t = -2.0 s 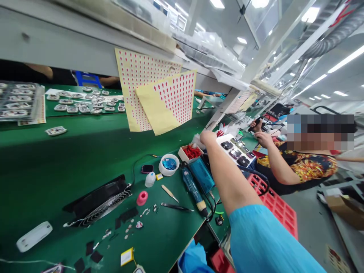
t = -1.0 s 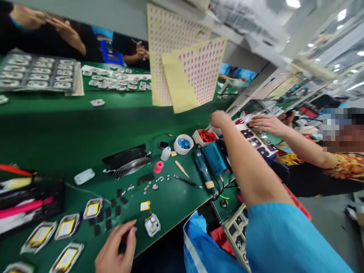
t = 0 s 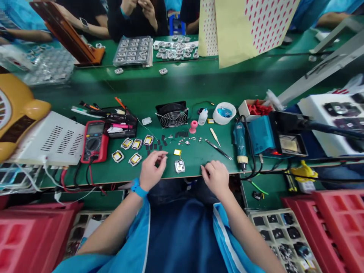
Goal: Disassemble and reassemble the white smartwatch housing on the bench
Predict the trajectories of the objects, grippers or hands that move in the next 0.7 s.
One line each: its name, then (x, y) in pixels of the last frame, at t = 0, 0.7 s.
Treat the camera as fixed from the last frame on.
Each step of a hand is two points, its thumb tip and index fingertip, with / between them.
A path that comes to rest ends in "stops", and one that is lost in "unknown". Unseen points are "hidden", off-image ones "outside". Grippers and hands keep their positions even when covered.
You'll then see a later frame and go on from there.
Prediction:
left hand: (163, 156)/(166, 154) (181, 170)/(178, 159)
right hand: (203, 165)/(206, 174) (212, 153)/(212, 154)

